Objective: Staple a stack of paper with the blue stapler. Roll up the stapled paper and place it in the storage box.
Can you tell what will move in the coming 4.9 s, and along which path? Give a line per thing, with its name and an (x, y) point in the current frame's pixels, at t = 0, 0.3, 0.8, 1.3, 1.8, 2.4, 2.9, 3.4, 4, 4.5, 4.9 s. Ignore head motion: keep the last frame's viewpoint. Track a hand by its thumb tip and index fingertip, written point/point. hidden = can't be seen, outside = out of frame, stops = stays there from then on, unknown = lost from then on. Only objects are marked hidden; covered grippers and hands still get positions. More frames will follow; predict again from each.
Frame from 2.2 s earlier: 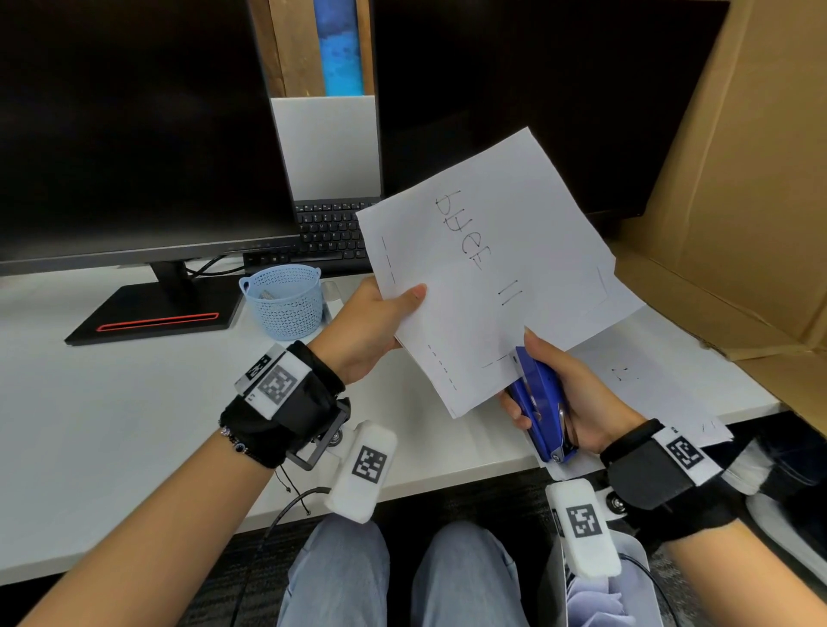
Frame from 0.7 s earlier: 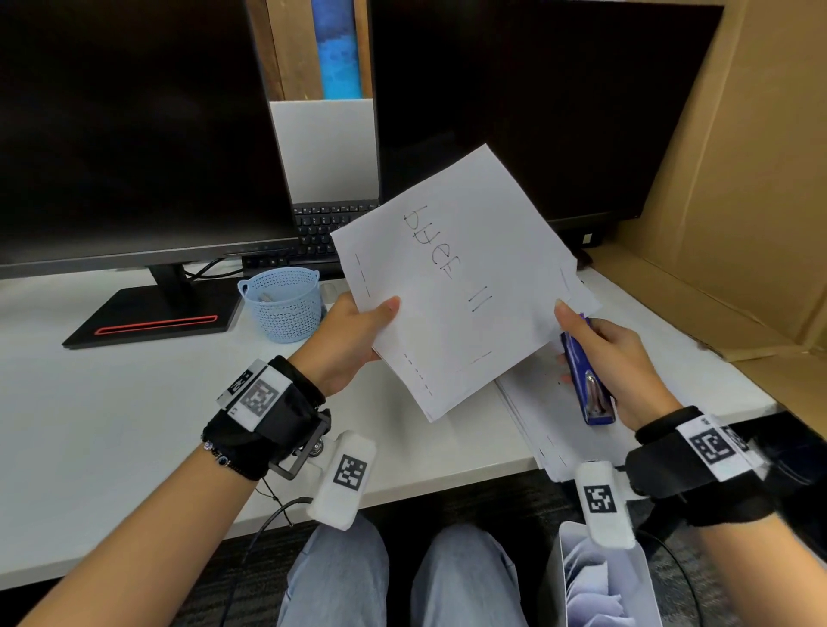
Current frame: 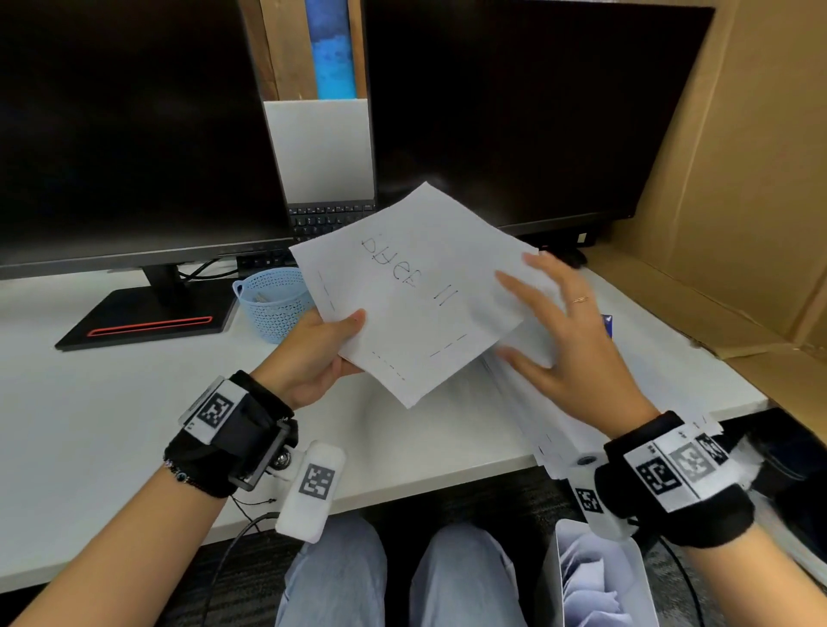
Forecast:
stapled white paper sheets: (420, 287) (430, 346) (447, 357) (442, 367) (436, 329) (453, 343) (447, 352) (470, 315) (466, 374) (419, 336) (414, 338)
left hand: (365, 313)/(372, 294) (392, 330)/(394, 317) (448, 333)/(431, 271) (454, 346)/(427, 247) (398, 282)/(384, 271) (349, 261)/(348, 244) (379, 264)/(370, 250) (426, 276)/(338, 248) (479, 301)/(472, 295) (400, 260)/(407, 261) (392, 256)/(405, 260)
right hand: (498, 344)/(502, 277) (469, 365)/(467, 357) (477, 352)/(481, 348) (472, 359)/(469, 353) (515, 352)/(522, 332) (561, 281)/(550, 265) (481, 336)/(465, 334) (499, 313)/(488, 298) (497, 311)/(498, 381) (458, 351)/(462, 373) (471, 326)/(464, 381)

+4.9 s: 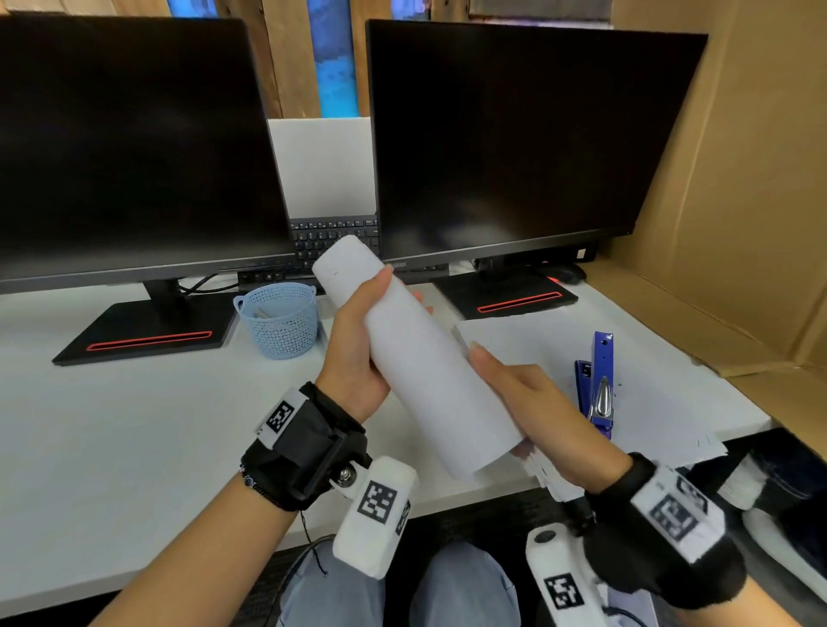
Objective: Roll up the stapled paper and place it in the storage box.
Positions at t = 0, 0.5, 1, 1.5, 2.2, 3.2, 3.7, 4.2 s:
stapled white paper sheets: (416, 358) (426, 335) (447, 369) (463, 438) (599, 611) (611, 603) (602, 620) outside
left hand: (395, 275)/(408, 279) (439, 291)/(434, 277) (462, 278)/(462, 290) (418, 368)/(421, 348) (515, 624)/(514, 597) (541, 558)/(541, 568) (541, 564)/(543, 574) (534, 547)/(540, 556)
right hand: (474, 347)/(467, 402) (450, 436)/(456, 377) (449, 439)/(442, 406) (524, 496)/(508, 468) (666, 620)/(655, 600) (626, 585)/(627, 560) unknown

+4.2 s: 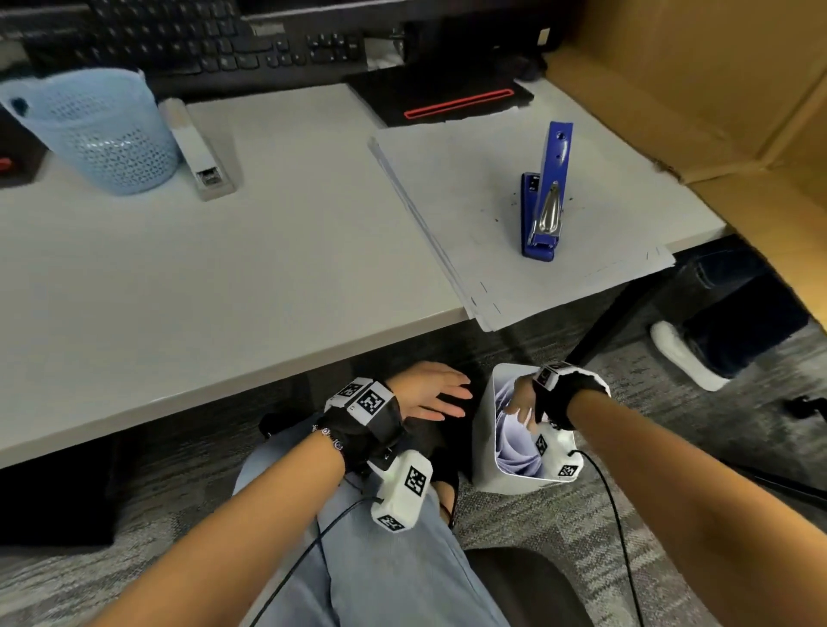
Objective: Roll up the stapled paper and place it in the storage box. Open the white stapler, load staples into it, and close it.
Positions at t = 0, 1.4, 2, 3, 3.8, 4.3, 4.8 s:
white stapler: (198, 153) (198, 153) (208, 152) (187, 127) (158, 103) (134, 72) (104, 48)
left hand: (465, 376)/(472, 382) (70, 124)/(73, 123) (164, 114)/(176, 131) (123, 67)/(170, 95) (50, 11)/(120, 48) outside outside
right hand: (500, 419)/(510, 413) (189, 121)/(231, 146) (201, 169)/(221, 165) (157, 126)/(178, 169) (125, 73)/(137, 71) (113, 24)/outside (92, 2)/outside

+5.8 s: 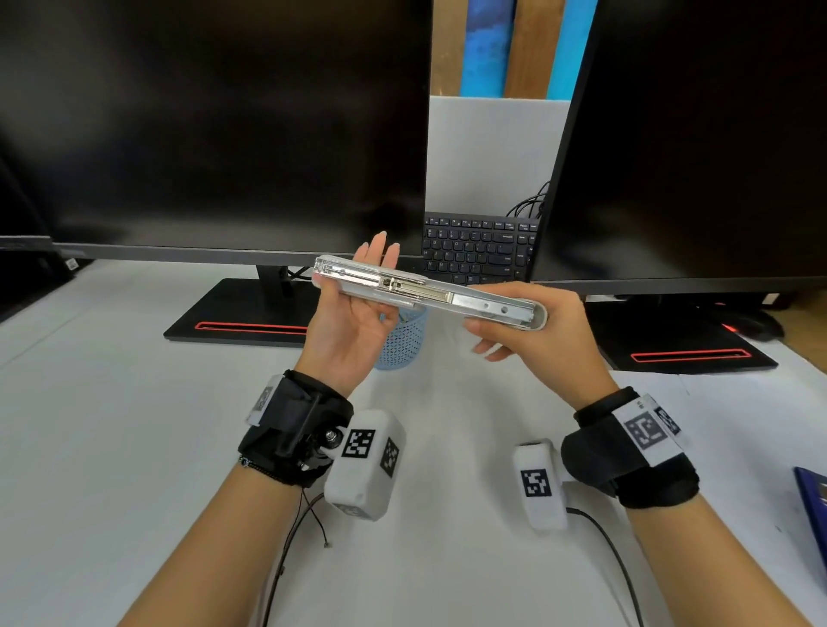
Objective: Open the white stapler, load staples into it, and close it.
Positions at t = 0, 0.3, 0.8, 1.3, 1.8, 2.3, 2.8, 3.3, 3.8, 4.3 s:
white stapler: (429, 292) (401, 298) (349, 297) (330, 304) (335, 322) (346, 329) stops
light blue plastic basket: (402, 339) (402, 339) (402, 339) (384, 318) (424, 351) stops
left hand: (331, 261)/(369, 243) (326, 265)/(372, 246) (284, 259)/(336, 258) (276, 266)/(317, 261) (312, 282)/(327, 283) (316, 289)/(344, 286) (321, 292)/(346, 286) (321, 293)/(347, 288) (313, 291)/(348, 287) (312, 293)/(348, 288)
right hand: (473, 320)/(470, 287) (441, 341)/(438, 326) (427, 415)/(421, 374) (418, 346)/(406, 327) (470, 310)/(459, 335) (423, 358)/(412, 350) (424, 321)/(417, 305) (424, 312)/(418, 302) (427, 292)/(431, 288) (426, 311)/(418, 294)

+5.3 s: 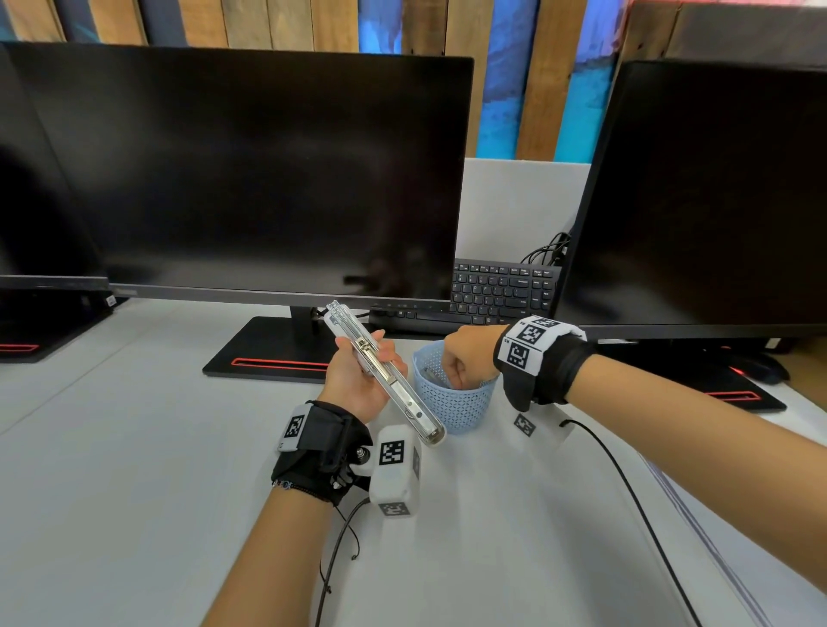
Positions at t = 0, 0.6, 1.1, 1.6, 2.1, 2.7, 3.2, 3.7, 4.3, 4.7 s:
white stapler: (384, 371) (384, 371) (384, 371) (383, 371) (384, 372) (384, 372) (385, 372) (401, 363) (428, 374) (425, 376)
strip of staples: hidden (458, 367) (452, 356) (458, 356) (455, 350) (456, 352) (450, 348) (431, 310) (418, 290) (419, 301)
left hand: (349, 332)/(385, 331) (350, 333)/(383, 331) (348, 332)/(383, 330) (353, 333)/(384, 331) (350, 334)/(385, 332) (351, 332)/(384, 332) (352, 331)/(386, 330) (363, 311)/(407, 318) (405, 311)/(442, 334) (403, 315)/(441, 335)
right hand: (464, 379)/(458, 387) (445, 357)/(449, 354) (450, 352)/(428, 346) (451, 351)/(442, 343) (450, 347)/(445, 335) (450, 350)/(458, 333) (450, 343)/(459, 341) (430, 310)/(440, 297) (421, 289)/(422, 282) (420, 297)/(420, 289)

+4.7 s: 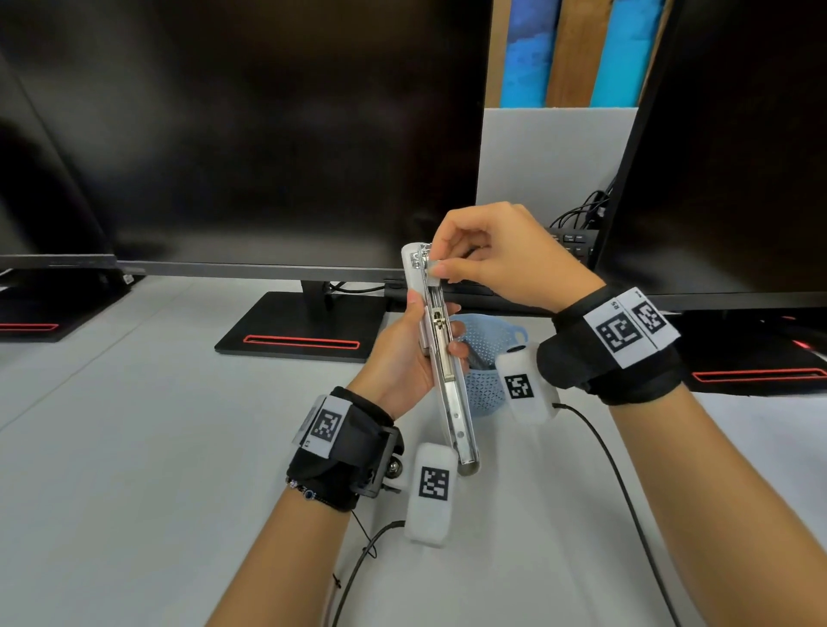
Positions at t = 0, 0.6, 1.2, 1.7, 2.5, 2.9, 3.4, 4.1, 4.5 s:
white stapler: (441, 356) (442, 356) (443, 359) (393, 319) (397, 283) (419, 267) (452, 265) (518, 259) outside
left hand: (416, 288)/(458, 310) (416, 288)/(460, 311) (416, 290)/(460, 311) (340, 286)/(375, 277) (360, 278)/(389, 253) (400, 267)/(430, 253) (411, 259)/(465, 264) (486, 304)/(511, 308) (475, 296)/(520, 307)
right hand: (434, 267)/(433, 259) (437, 275)/(437, 268) (432, 266)/(432, 254) (425, 321)/(452, 312) (420, 277)/(470, 273) (430, 252)/(441, 217) (436, 242)/(456, 218) (499, 195)/(496, 234) outside

